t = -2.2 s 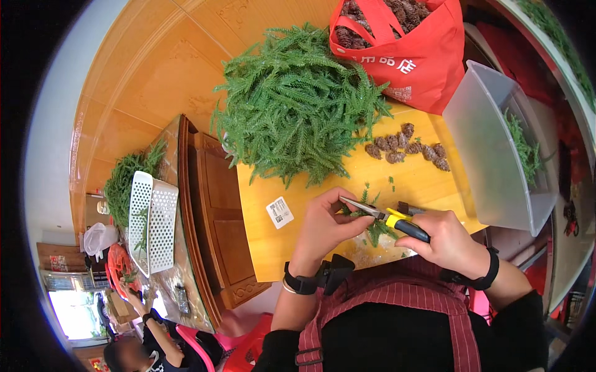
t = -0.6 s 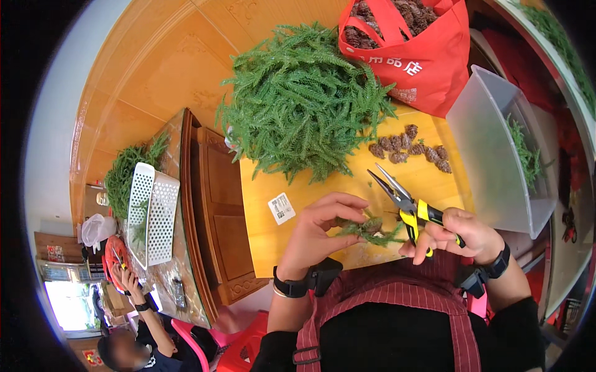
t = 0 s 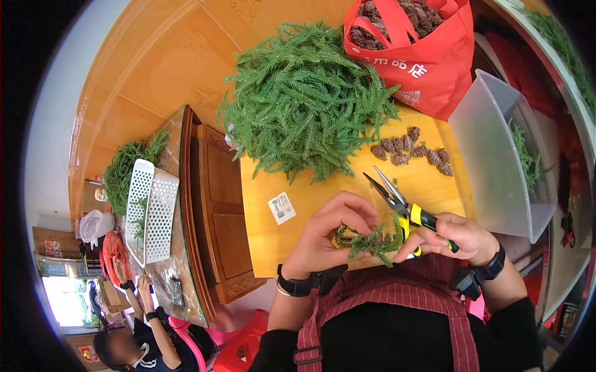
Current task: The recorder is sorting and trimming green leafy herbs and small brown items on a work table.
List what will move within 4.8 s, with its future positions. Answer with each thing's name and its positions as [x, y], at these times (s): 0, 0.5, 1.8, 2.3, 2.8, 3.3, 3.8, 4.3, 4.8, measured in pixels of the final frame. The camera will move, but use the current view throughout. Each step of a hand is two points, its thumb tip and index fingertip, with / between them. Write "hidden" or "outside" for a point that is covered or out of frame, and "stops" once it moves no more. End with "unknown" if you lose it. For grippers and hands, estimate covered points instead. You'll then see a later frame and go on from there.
yellow and black needle-nose pliers: [404, 210] [401, 206] [418, 214] [419, 217] [413, 225] [401, 223] [404, 206] [398, 225] [397, 225]
green sprig with small pine cone: [367, 243] [378, 241] [362, 224] [362, 224] [366, 229] [371, 236] stops
left hand: [372, 254]/[365, 235] [367, 250]/[373, 236] [367, 227]/[365, 217] [367, 229]/[361, 221] [365, 231]/[359, 224] [366, 235]/[362, 219] [364, 235]/[369, 224] [359, 235]/[366, 224] [364, 236]/[367, 221]
right hand: [443, 218]/[441, 248] [421, 234]/[407, 244] [429, 251]/[427, 238] [432, 252]/[431, 237] [430, 266]/[430, 251] [429, 247]/[419, 257] [432, 236]/[424, 243] [427, 252]/[420, 257] [422, 258]/[430, 257]

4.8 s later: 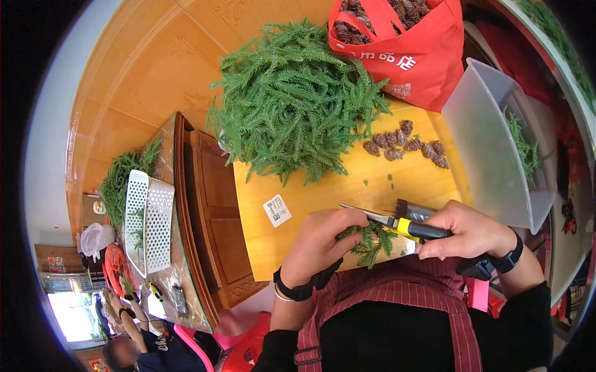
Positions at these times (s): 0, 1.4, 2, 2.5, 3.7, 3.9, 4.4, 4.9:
yellow and black needle-nose pliers: [393, 222] [411, 216] [413, 218] [411, 213] [410, 212] [409, 212] [410, 213] [408, 219]
green sprig with small pine cone: [370, 238] [359, 233] [357, 235] [359, 229] [364, 223] [364, 221] [367, 221] [362, 242]
left hand: [360, 236]/[362, 221] [359, 233]/[335, 219] [355, 231]/[341, 220] [351, 226]/[340, 221] [363, 218]/[349, 223] [361, 216]/[349, 220] [362, 217]/[354, 222] [360, 237]/[338, 223]
right hand: [420, 256]/[429, 253] [426, 250]/[433, 226] [430, 240]/[439, 223] [425, 245]/[431, 222] [420, 249]/[428, 223] stops

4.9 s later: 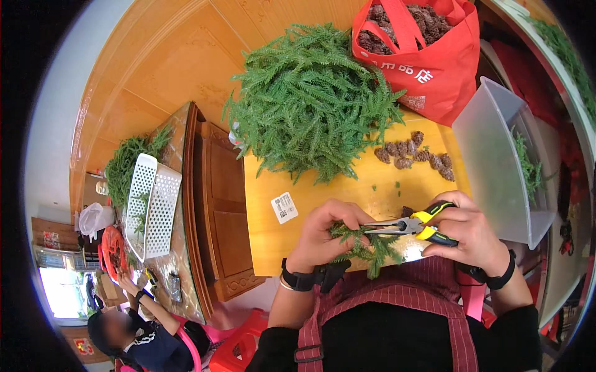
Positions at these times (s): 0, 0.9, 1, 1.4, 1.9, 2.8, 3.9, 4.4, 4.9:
yellow and black needle-nose pliers: [413, 226] [413, 218] [423, 212] [428, 212] [423, 222] [416, 221] hidden [420, 187] [420, 187]
green sprig with small pine cone: [369, 244] [359, 223] [363, 215] [365, 210] [371, 215] [370, 220] [533, 136] [536, 165] hidden
left hand: [367, 239]/[347, 223] [367, 228]/[349, 216] [361, 220]/[349, 224] [359, 227]/[362, 227] [363, 226]/[361, 230] [360, 217]/[357, 222] [539, 143]/[525, 115] [426, 138]/[436, 134] [332, 156]/[326, 135]
right hand: [425, 258]/[433, 232] [427, 258]/[435, 227] [431, 255]/[439, 224] [435, 250]/[443, 226] [432, 245]/[440, 229] [428, 255]/[440, 232] [416, 194]/[417, 183] [430, 203]/[431, 196] [402, 163]/[403, 152]

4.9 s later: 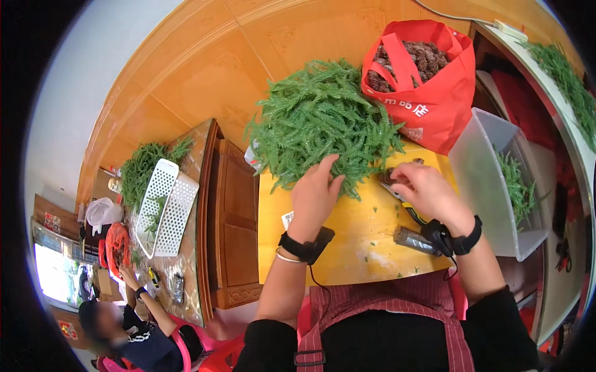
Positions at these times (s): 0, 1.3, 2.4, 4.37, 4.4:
green forked sprig: hidden [378, 180] [377, 182] [391, 189] [391, 189]
left hand: [339, 178]/[335, 160] [346, 173]/[358, 156] [361, 189]/[359, 173] [374, 192]/[371, 180] [374, 190]/[372, 180]
right hand: [399, 186]/[400, 177] [407, 171]/[399, 184] [396, 195]/[388, 162] [398, 188]/[394, 179] [398, 188]/[394, 178]

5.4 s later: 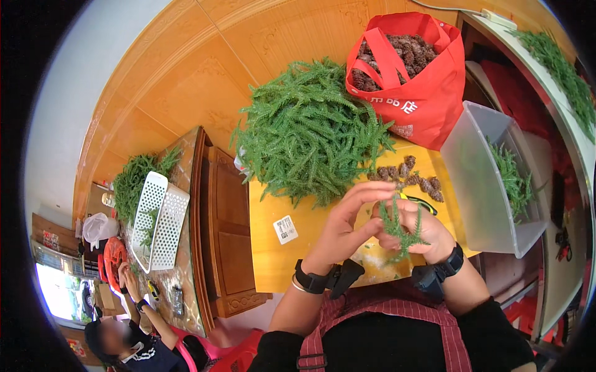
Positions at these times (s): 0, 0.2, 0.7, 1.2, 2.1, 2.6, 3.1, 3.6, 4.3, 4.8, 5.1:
yellow and black needle-nose pliers: [402, 196] [402, 196] [396, 198] [406, 198] [380, 211] [379, 214] [378, 218] [392, 206] [386, 202] stops
green forked sprig: [399, 228] [394, 226] [370, 201] [353, 201] [358, 213] [363, 217] [365, 222] [363, 223] [366, 197] [377, 210] [374, 218]
left hand: [386, 217]/[389, 197] [381, 226]/[381, 212] [356, 209]/[357, 193] [339, 206]/[339, 195] [353, 216]/[356, 207] [354, 221]/[356, 211] [357, 221]/[356, 215] [354, 222]/[355, 213] [354, 210]/[350, 199] [382, 249]/[359, 175] [385, 253]/[373, 184]
right hand: [397, 204]/[374, 209] [389, 205]/[368, 209] [408, 220]/[412, 205] [424, 215]/[428, 212] [393, 240]/[395, 236] [393, 239]/[404, 231] [390, 237]/[397, 235] [404, 226]/[414, 224] [406, 208]/[407, 202] [389, 220]/[381, 212] [388, 227]/[375, 225]

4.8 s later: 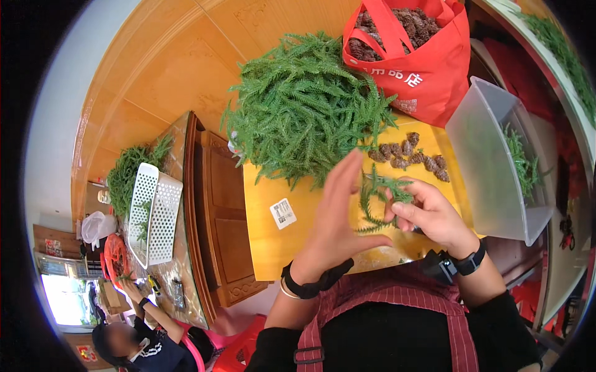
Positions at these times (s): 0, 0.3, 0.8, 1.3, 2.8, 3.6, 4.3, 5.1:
green forked sprig: [382, 192] [380, 201] [381, 207] [379, 207] [381, 203] [383, 201] [349, 211] [325, 212]
left hand: [389, 234]/[362, 153] [391, 239]/[379, 164] [387, 240]/[380, 172] [388, 238]/[366, 170] [389, 240]/[347, 162] [390, 248]/[340, 154] [353, 215]/[349, 188] [386, 221]/[386, 217]
right hand: [396, 203]/[387, 194] [395, 211]/[381, 208] [394, 222]/[379, 207] [398, 225]/[386, 203] [399, 219]/[387, 200] [397, 220]/[388, 193] [421, 195]/[421, 185] [408, 175]/[406, 166]

